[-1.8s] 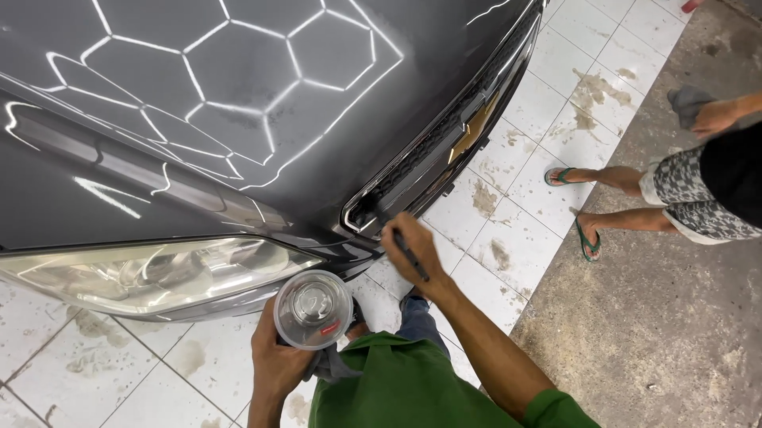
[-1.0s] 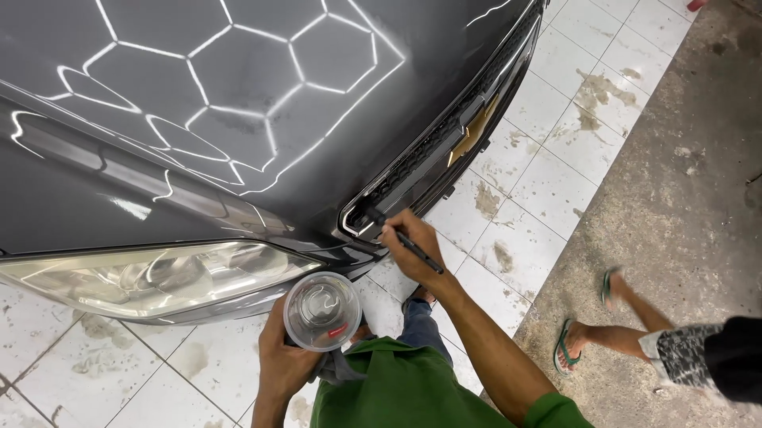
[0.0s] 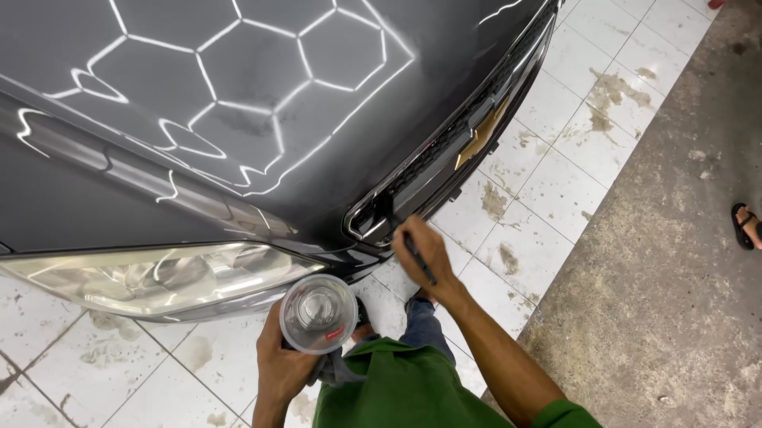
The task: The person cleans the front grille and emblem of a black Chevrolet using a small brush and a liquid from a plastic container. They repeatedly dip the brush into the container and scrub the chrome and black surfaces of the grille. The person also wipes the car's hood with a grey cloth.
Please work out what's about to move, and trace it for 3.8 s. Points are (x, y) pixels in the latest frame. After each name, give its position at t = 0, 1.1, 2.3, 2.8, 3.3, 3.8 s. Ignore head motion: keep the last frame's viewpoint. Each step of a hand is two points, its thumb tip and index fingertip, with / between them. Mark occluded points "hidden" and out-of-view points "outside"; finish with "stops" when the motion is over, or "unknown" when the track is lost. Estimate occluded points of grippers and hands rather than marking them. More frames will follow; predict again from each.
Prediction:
black detailing brush: (408, 239) (427, 225) (416, 249) (406, 289) (454, 250) (505, 225)
clear plastic cup: (318, 313) (318, 307) (323, 298) (384, 313) (433, 258) (478, 229)
grey cloth: (333, 369) (332, 365) (340, 360) (373, 370) (275, 285) (377, 173)
left hand: (338, 333)/(305, 290) (336, 329)/(300, 284) (343, 323)/(312, 281) (397, 354)/(369, 287) (291, 276)/(259, 275) (388, 176)/(409, 142)
right hand: (398, 233)/(398, 242) (413, 217)/(414, 225) (413, 249)/(403, 231) (378, 350)/(383, 283) (423, 289)/(435, 236) (464, 252)/(485, 209)

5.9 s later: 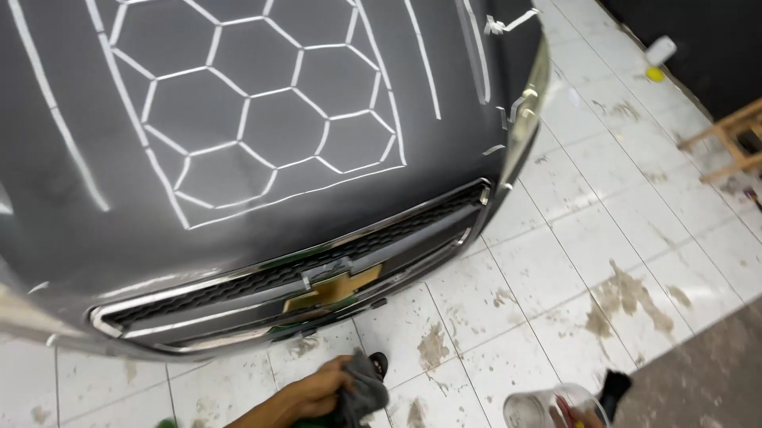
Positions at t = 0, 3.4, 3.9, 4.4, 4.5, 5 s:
black detailing brush: (608, 404) hidden hidden (455, 252) (459, 261) (325, 420)
clear plastic cup: (554, 411) hidden hidden (432, 303) (435, 312) outside
grey cloth: (361, 388) (11, 285) (43, 313) (120, 367) (148, 389) outside
left hand: (352, 391)/(362, 363) (59, 270)/(23, 258) (92, 307)/(63, 292) (124, 377)/(140, 361) (141, 398)/(152, 391) outside/(285, 392)

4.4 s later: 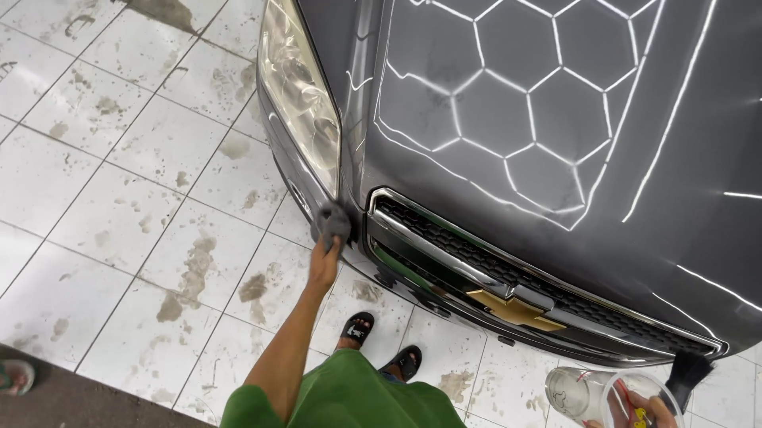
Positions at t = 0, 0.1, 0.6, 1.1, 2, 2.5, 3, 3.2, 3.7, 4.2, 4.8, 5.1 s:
black detailing brush: (681, 386) (673, 394) (529, 425) outside outside outside outside (471, 367) (442, 293) (439, 295) (446, 305) (434, 295)
clear plastic cup: (611, 398) (603, 405) (500, 411) outside outside outside (394, 314) (388, 269) (387, 233) (382, 218) stops
grey cloth: (332, 224) (331, 253) outside (405, 422) outside outside (333, 346) (333, 295) (336, 256) (337, 245) (340, 241) (340, 237)
left hand: (337, 235)/(337, 228) (328, 256)/(328, 254) outside/(502, 373) outside/(473, 410) outside outside/(375, 409) (371, 334)/(390, 289) (370, 288)/(387, 245) (371, 246)/(392, 208) (369, 233)/(385, 194) (372, 234)/(392, 192) (370, 230)/(389, 188)
right hand: (584, 415)/(629, 395) (643, 411)/(622, 406) (467, 426)/(520, 391) outside outside outside outside/(443, 410) (479, 354)/(479, 342) (449, 280)/(450, 276) (447, 285)/(448, 280) (455, 297)/(453, 291) (441, 287)/(440, 281)

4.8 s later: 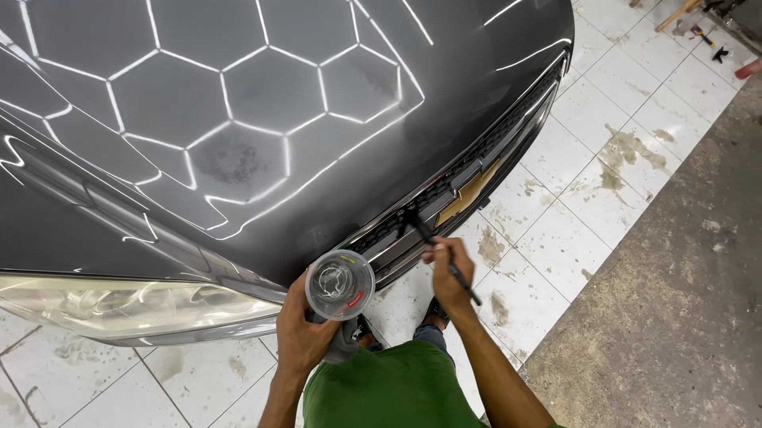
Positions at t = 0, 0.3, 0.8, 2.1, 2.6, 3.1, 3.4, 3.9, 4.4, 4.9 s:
black detailing brush: (441, 254) (427, 260) (419, 269) (437, 253) (434, 260) (451, 245) (448, 243) (457, 237) (455, 239) (484, 221)
clear plastic cup: (339, 284) (334, 283) (329, 283) (337, 289) (336, 291) (333, 288) (342, 285) (343, 287) (351, 281) (355, 282)
grey cloth: (343, 341) (339, 339) (334, 339) (340, 346) (340, 349) (338, 347) (346, 344) (348, 346) (355, 340) (359, 341)
left hand: (350, 304)/(318, 264) (345, 304)/(312, 266) (340, 303)/(307, 266) (350, 310)/(314, 269) (348, 313)/(313, 272) (345, 309)/(311, 269) (355, 305)/(321, 265) (356, 308)/(320, 267) (365, 302)/(333, 260) (367, 302)/(336, 261)
right hand: (438, 244)/(431, 241) (423, 250)/(417, 248) (415, 260)/(410, 257) (430, 243)/(428, 237) (425, 248)/(421, 244) (452, 233)/(451, 231) (449, 233)/(444, 229) (449, 224)/(443, 218) (446, 228)/(440, 226) (480, 210)/(483, 205)

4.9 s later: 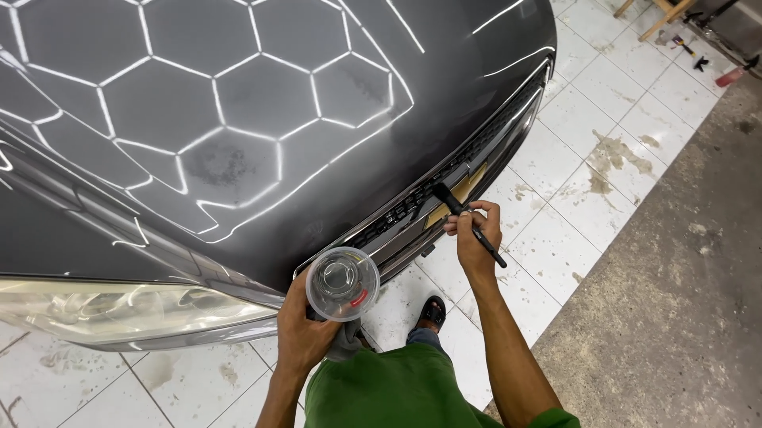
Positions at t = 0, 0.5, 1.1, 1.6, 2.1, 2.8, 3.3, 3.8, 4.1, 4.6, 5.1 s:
black detailing brush: (469, 224) (463, 217) (476, 213) (482, 207) (489, 201) (480, 211) (480, 209) (478, 214) (470, 222) (475, 216) (441, 245)
clear plastic cup: (342, 283) (351, 277) (377, 259) (387, 250) (403, 246) (412, 245) (420, 247) (423, 251) (414, 251) (380, 261) (367, 261)
grey cloth: (345, 341) (359, 334) (384, 314) (398, 304) (417, 299) (429, 297) (438, 298) (441, 301) (433, 302) (407, 313) (389, 313)
left hand: (353, 303)/(322, 262) (363, 297)/(330, 258) (388, 277)/(358, 239) (400, 269)/(366, 232) (417, 265)/(382, 230) (428, 265)/(389, 230) (436, 265)/(398, 230) (442, 269)/(400, 234) (432, 270)/(392, 236) (400, 277)/(360, 251) (384, 278)/(345, 250)
right hand: (465, 213)/(468, 207) (452, 213)/(453, 211) (463, 202)/(458, 204) (474, 194)/(471, 194) (478, 188)/(474, 188) (473, 201)/(468, 203) (473, 199)/(468, 201) (466, 202)/(461, 197) (465, 210)/(459, 211) (467, 204)/(464, 203) (430, 234)/(422, 233)

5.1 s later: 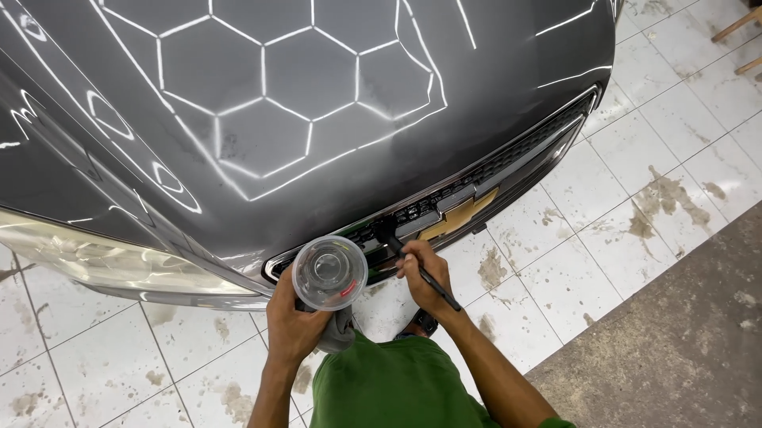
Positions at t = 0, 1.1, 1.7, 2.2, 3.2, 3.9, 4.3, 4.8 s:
black detailing brush: (418, 269) (394, 281) (365, 295) (386, 284) (376, 288) (354, 301) (380, 282) (386, 281)
clear plastic cup: (329, 272) (274, 283) (262, 283) (255, 285) (253, 288) (255, 293) (264, 294) (257, 290)
grey cloth: (337, 331) (275, 343) (260, 342) (254, 344) (252, 349) stops
left hand: (341, 293)/(310, 256) (289, 302)/(255, 262) (273, 303)/(241, 261) (265, 307)/(236, 263) (263, 310)/(236, 269) (263, 312)/(236, 272) (272, 318)/(245, 273) (267, 314)/(238, 268)
right hand: (409, 255)/(402, 252) (390, 267)/(387, 260) (360, 280)/(354, 278) (383, 273)/(379, 269) (371, 271)/(369, 265) (342, 286)/(336, 278) (373, 265)/(369, 259) (376, 265)/(365, 261)

